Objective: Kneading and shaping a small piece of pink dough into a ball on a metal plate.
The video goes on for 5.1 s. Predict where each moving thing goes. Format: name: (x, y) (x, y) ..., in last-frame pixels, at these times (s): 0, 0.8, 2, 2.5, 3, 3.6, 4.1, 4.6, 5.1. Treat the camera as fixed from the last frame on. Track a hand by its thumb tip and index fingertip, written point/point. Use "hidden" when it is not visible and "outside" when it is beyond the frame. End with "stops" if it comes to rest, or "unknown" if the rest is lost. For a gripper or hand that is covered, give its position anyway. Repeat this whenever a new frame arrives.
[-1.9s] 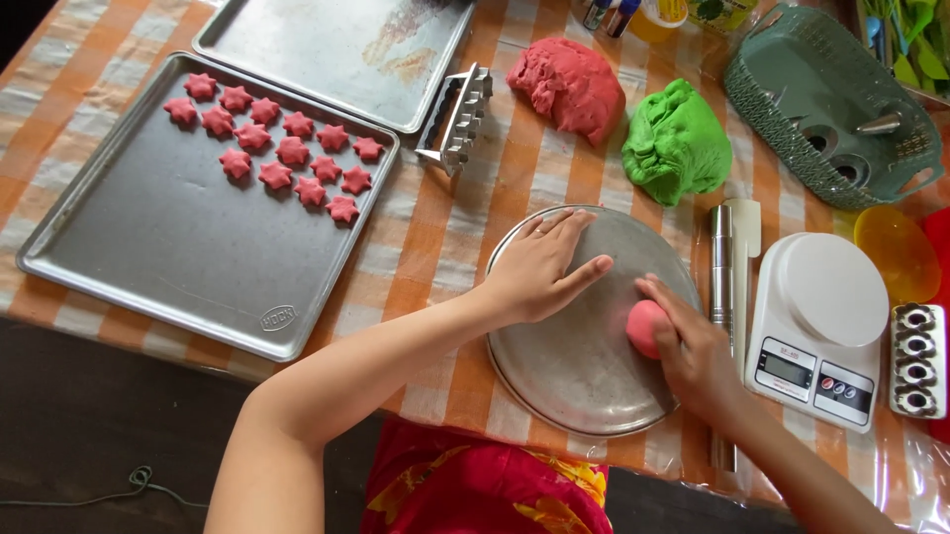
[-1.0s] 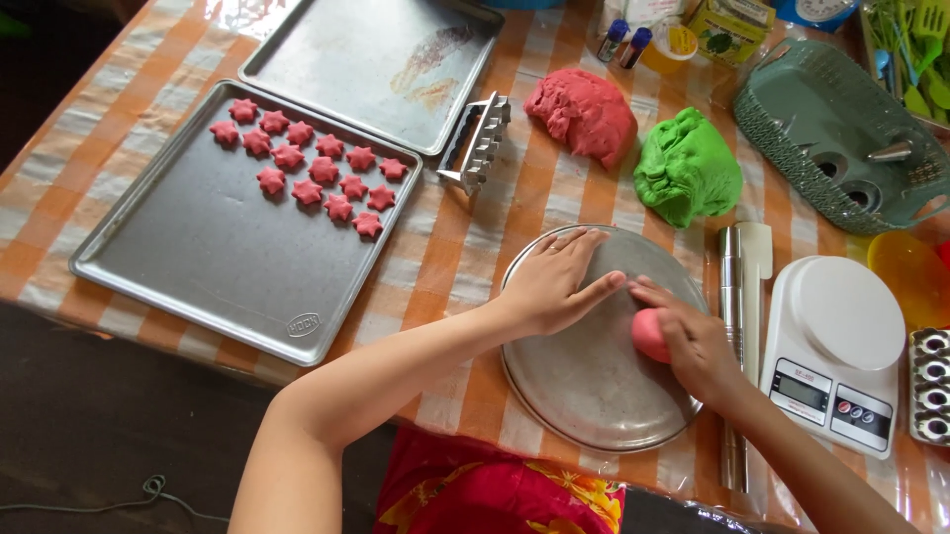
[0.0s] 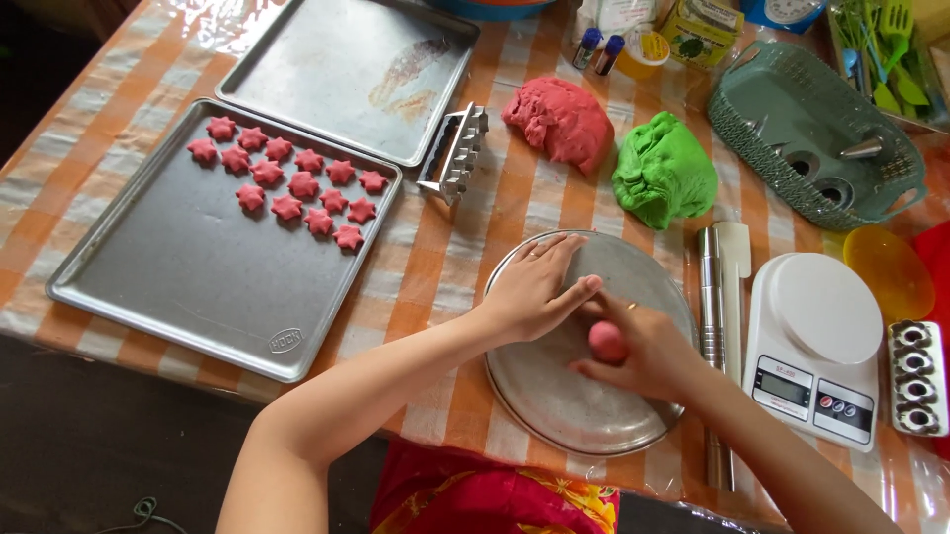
small pink dough ball: (609, 341) (623, 351) (609, 382) (627, 367) (645, 352) (616, 346) (638, 332) (639, 349) (618, 355)
right hand: (575, 366)/(587, 292) (601, 357)/(603, 300) (593, 424)/(559, 403) (580, 349)/(580, 329) (621, 388)/(617, 360) (579, 382)/(577, 368) (609, 335)/(607, 305) (630, 363)/(626, 337) (586, 392)/(569, 379)

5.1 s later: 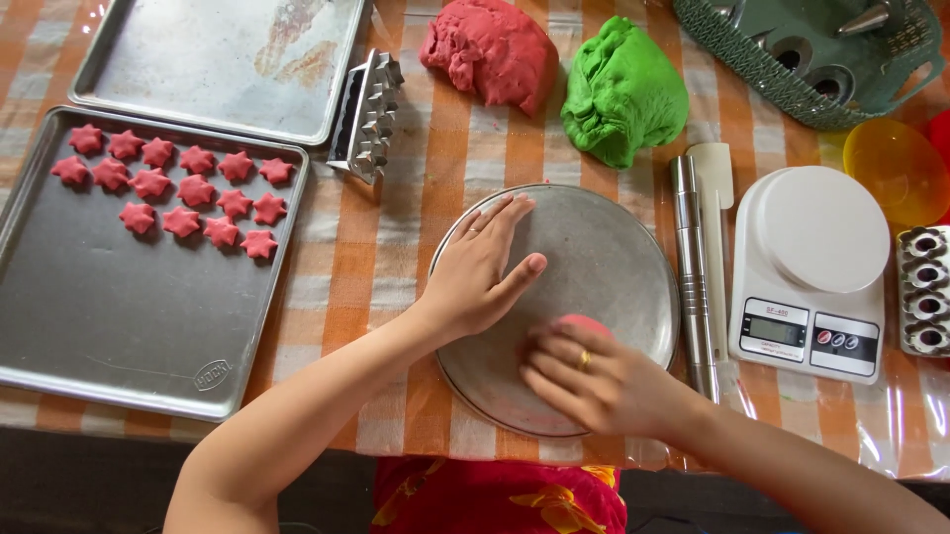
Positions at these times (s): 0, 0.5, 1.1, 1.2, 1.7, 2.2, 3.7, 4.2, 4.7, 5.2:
small pink dough ball: (577, 335) (612, 303) (573, 322) (567, 325) (533, 342) (574, 311) (601, 313) (570, 335) (559, 304) (564, 307)
left hand: (542, 259)/(533, 204) (548, 257)/(534, 203) (542, 260)/(531, 204) (543, 259)/(532, 204) (540, 259)/(529, 203) (542, 257)/(531, 204) (539, 254)/(531, 202) (536, 256)/(530, 203) (527, 258)/(542, 212) (546, 306)/(565, 280)
right hand: (545, 382)/(526, 369) (581, 323)/(581, 263) (529, 372)/(513, 338) (546, 381)/(530, 346) (507, 363)/(506, 305) (555, 316)/(545, 272) (587, 361)/(617, 248) (548, 364)/(550, 273) (572, 364)/(586, 227) (567, 365)/(567, 275)

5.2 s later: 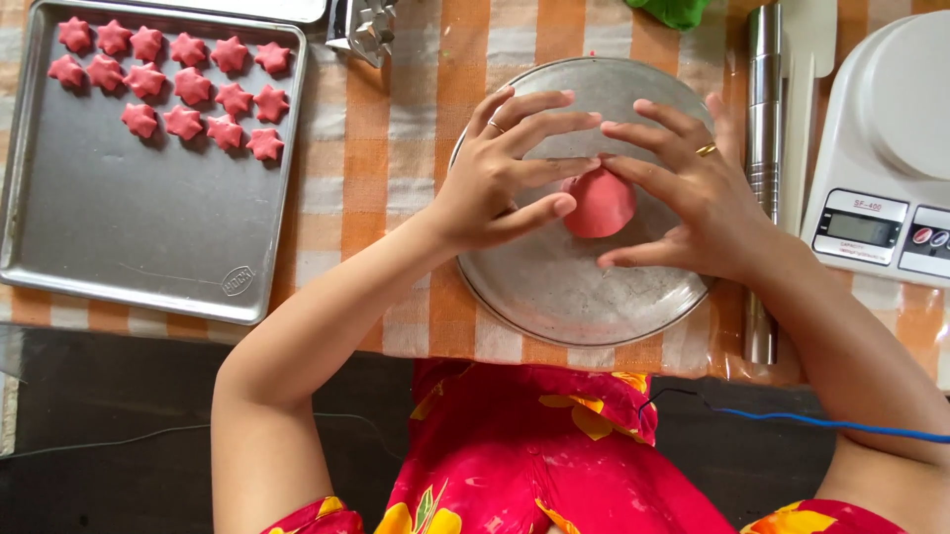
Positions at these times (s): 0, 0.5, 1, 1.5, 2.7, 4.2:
left hand: (576, 199)/(601, 169) (578, 198)/(590, 171) (592, 247)/(576, 174) (597, 245)/(579, 184) (588, 245)/(585, 142) (569, 241)/(579, 202)
right hand: (600, 270)/(604, 165) (600, 263)/(607, 159) (606, 249)/(611, 168) (602, 239)/(620, 180) (593, 262)/(609, 153) (611, 241)/(629, 193)

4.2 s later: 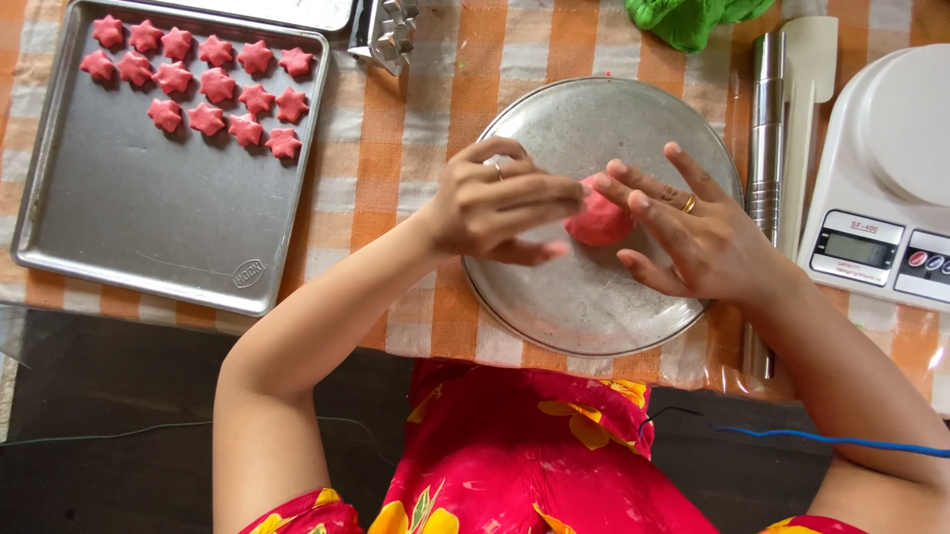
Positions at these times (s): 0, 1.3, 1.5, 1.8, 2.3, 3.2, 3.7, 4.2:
left hand: (573, 247)/(584, 211) (573, 212)/(600, 169) (576, 204)/(591, 163) (573, 178)/(584, 146) (581, 207)/(604, 177) (589, 233)/(599, 177) (590, 257)/(578, 173) (588, 256)/(581, 175)
right hand: (614, 250)/(632, 203) (641, 213)/(660, 125) (640, 214)/(659, 127) (636, 220)/(659, 126) (657, 207)/(678, 131) (601, 253)/(611, 168) (596, 258)/(621, 173) (618, 250)/(641, 159)

